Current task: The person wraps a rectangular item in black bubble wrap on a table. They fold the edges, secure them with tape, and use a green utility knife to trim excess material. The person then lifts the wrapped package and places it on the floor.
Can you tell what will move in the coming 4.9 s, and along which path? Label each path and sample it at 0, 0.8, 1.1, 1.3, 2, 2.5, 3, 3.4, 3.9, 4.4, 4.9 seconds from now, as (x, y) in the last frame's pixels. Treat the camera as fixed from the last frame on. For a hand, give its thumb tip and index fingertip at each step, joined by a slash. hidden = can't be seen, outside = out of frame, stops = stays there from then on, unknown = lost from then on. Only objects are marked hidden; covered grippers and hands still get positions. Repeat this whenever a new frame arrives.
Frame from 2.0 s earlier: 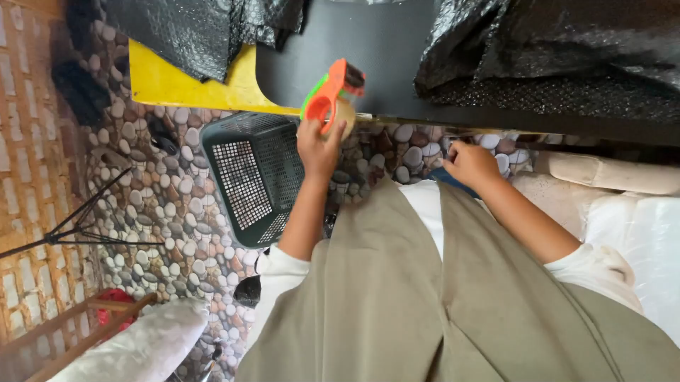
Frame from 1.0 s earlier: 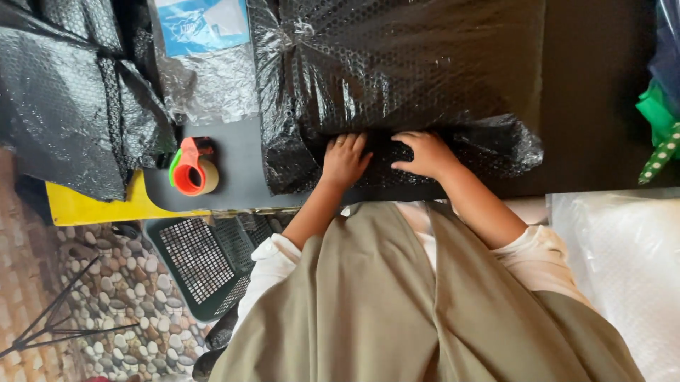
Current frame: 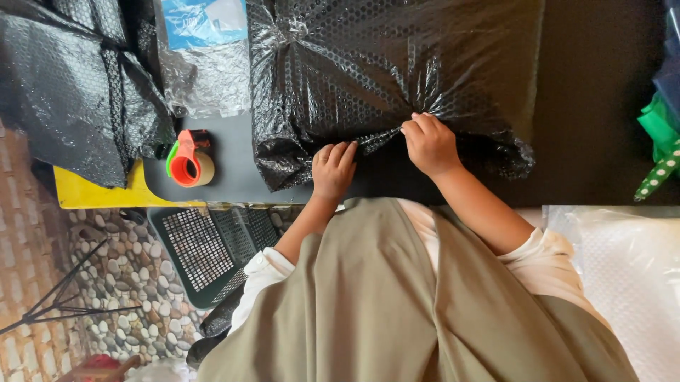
black bubble-wrapped package: (393, 80) (392, 68) (391, 64) (390, 65) (397, 71) (369, 75) (375, 77) (378, 87) (375, 88) (407, 92) (397, 74)
clear tape strip: hidden hidden hidden hidden hidden (194, 211) (183, 207) (163, 215) (176, 240) (167, 237) (373, 140)
left hand: (353, 160)/(354, 142) (369, 118)/(368, 111) (370, 116)/(368, 111) (371, 114)/(365, 110) (290, 142)/(289, 136) (190, 240)/(187, 235) (178, 200)/(177, 200) (177, 217)/(175, 227) (172, 239)/(174, 248) (164, 241)/(160, 242) (362, 156)/(354, 151)
right hand: (403, 125)/(407, 127) (438, 135)/(434, 135) (445, 111)/(451, 105) (441, 112)/(439, 108) (376, 145)/(364, 111) (369, 143)/(367, 101) (376, 145)/(376, 103) (375, 143)/(373, 100) (384, 142)/(371, 101) (393, 137)/(383, 93) (399, 123)/(396, 81)

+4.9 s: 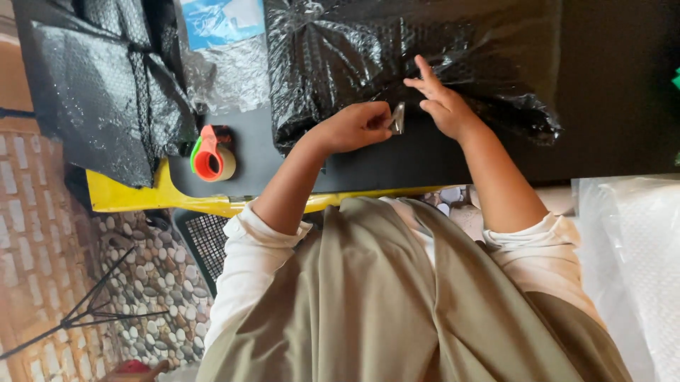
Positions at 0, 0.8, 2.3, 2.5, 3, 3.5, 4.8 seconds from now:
black bubble-wrapped package: (414, 58) (424, 32) (411, 35) (411, 36) (411, 36) (411, 33) (407, 55)
clear tape strip: (397, 118) (404, 92) (401, 99) (402, 93) (400, 84) (398, 76) hidden
left hand: (387, 134)/(378, 130) (390, 92)/(384, 89) (391, 91)/(386, 82) (393, 86)/(390, 75) (393, 84)/(388, 74) (398, 88)/(396, 58) (299, 144)/(289, 149)
right hand: (422, 101)/(418, 58) (422, 106)/(413, 101) (405, 109)/(412, 107) (404, 104)/(412, 103) (404, 111)/(404, 96) (404, 95)/(400, 76) (329, 141)/(319, 136)

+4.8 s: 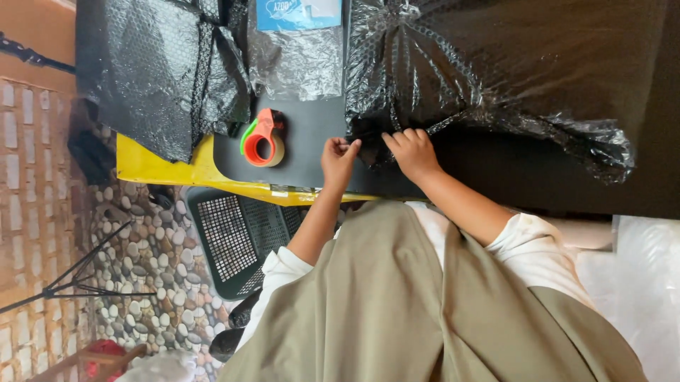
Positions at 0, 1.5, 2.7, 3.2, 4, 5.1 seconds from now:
black bubble-wrapped package: (494, 69) (494, 58) (456, 71) (419, 78) (415, 81) (491, 70)
clear tape strip: (279, 192) (279, 192) (279, 192) (282, 184) (277, 211) (384, 113)
left hand: (357, 141)/(344, 144) (377, 120)/(368, 113) (241, 176)/(242, 170) (262, 183)/(258, 174) (254, 216)/(261, 213) (382, 122)/(377, 109)
right hand: (393, 142)/(384, 135) (375, 109)/(378, 105) (386, 127)/(379, 99) (381, 135)/(391, 97) (392, 132)/(387, 98) (384, 116)/(390, 112)

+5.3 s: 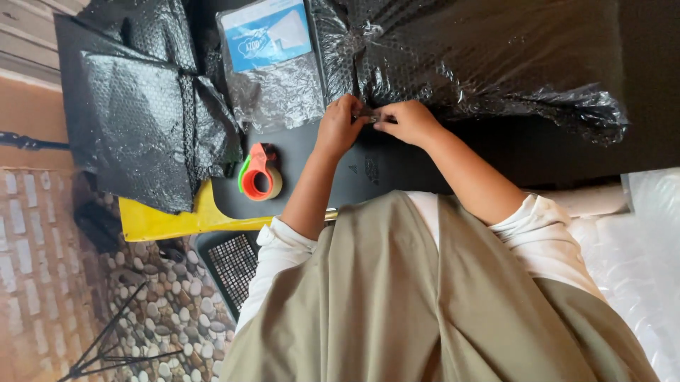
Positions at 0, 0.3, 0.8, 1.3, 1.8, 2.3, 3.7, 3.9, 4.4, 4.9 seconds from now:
black bubble-wrapped package: (467, 55) (467, 52) (460, 54) (461, 53) (459, 51) (462, 53) (471, 53) (472, 57) (484, 39) (459, 37)
left hand: (366, 122)/(356, 109) (366, 119)/(356, 108) (364, 114)/(355, 103) (359, 117)/(368, 104) (361, 112)/(366, 103) (359, 109)/(369, 98) (368, 128)/(360, 107) (372, 128)/(357, 106) (423, 126)/(415, 100) (530, 145)/(535, 147)
right hand: (374, 125)/(381, 125) (376, 119)/(386, 123) (373, 114)/(373, 108) (375, 109)/(377, 111) (375, 110)/(383, 119) (370, 115)/(373, 113) (390, 164)/(377, 126) (414, 175)/(395, 143) (583, 169)/(610, 163) (568, 142)/(582, 128)

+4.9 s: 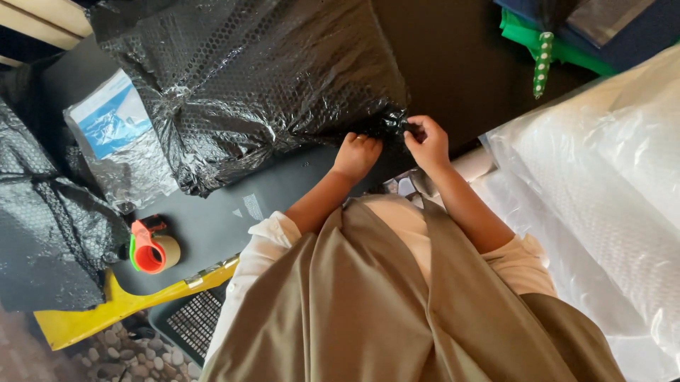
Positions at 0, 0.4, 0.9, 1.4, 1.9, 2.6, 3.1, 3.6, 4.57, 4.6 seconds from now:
black bubble-wrapped package: (260, 80) (258, 88) (258, 90) (261, 85) (265, 97) (283, 109) (287, 115) (296, 119) (307, 133) (307, 133)
clear tape strip: (194, 281) (194, 281) (194, 281) (194, 281) (194, 281) (194, 281) (199, 277) (198, 279) (228, 295) (235, 286)
left hand: (376, 145)/(379, 146) (395, 153)/(388, 152) (382, 126)/(379, 125) (377, 115)/(374, 105) (356, 118)/(353, 107) (189, 324)/(191, 321) (190, 277)/(189, 273) (204, 289)/(192, 281) (213, 302)/(215, 302) (218, 296)/(220, 295)
right hand: (403, 134)/(407, 119) (387, 160)/(373, 140) (396, 127)/(396, 125) (385, 113)/(394, 111) (382, 98)/(400, 80) (380, 105)/(382, 88) (375, 132)/(380, 115) (378, 129)/(383, 110) (381, 127)/(389, 112) (381, 128)/(388, 114)

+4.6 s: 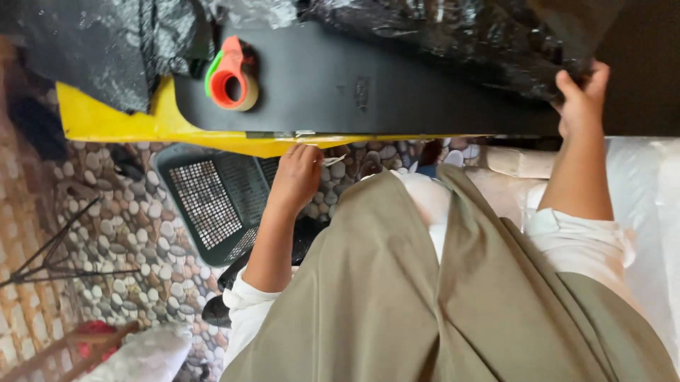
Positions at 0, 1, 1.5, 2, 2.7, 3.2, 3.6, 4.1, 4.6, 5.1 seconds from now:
black bubble-wrapped package: (478, 37) outside outside outside outside outside outside outside outside outside
clear tape strip: (334, 160) (552, 65) (589, 55) (588, 53) hidden hidden hidden hidden hidden hidden
left hand: (313, 161)/(317, 161) (545, 54)/(544, 52) (582, 60)/(596, 37) (588, 80)/(586, 57) (539, 68)/(485, 67) outside (371, 29)/outside (335, 47)/(318, 41) (412, 97)/(418, 90) (456, 8)/outside
right hand: (561, 73)/(583, 62) (569, 73)/(591, 59) (563, 75)/(584, 60) (582, 69)/(601, 53) outside (529, 69)/(538, 70) (544, 21)/outside (584, 49)/(611, 36) (481, 143)/(477, 117) (463, 134)/(456, 109)

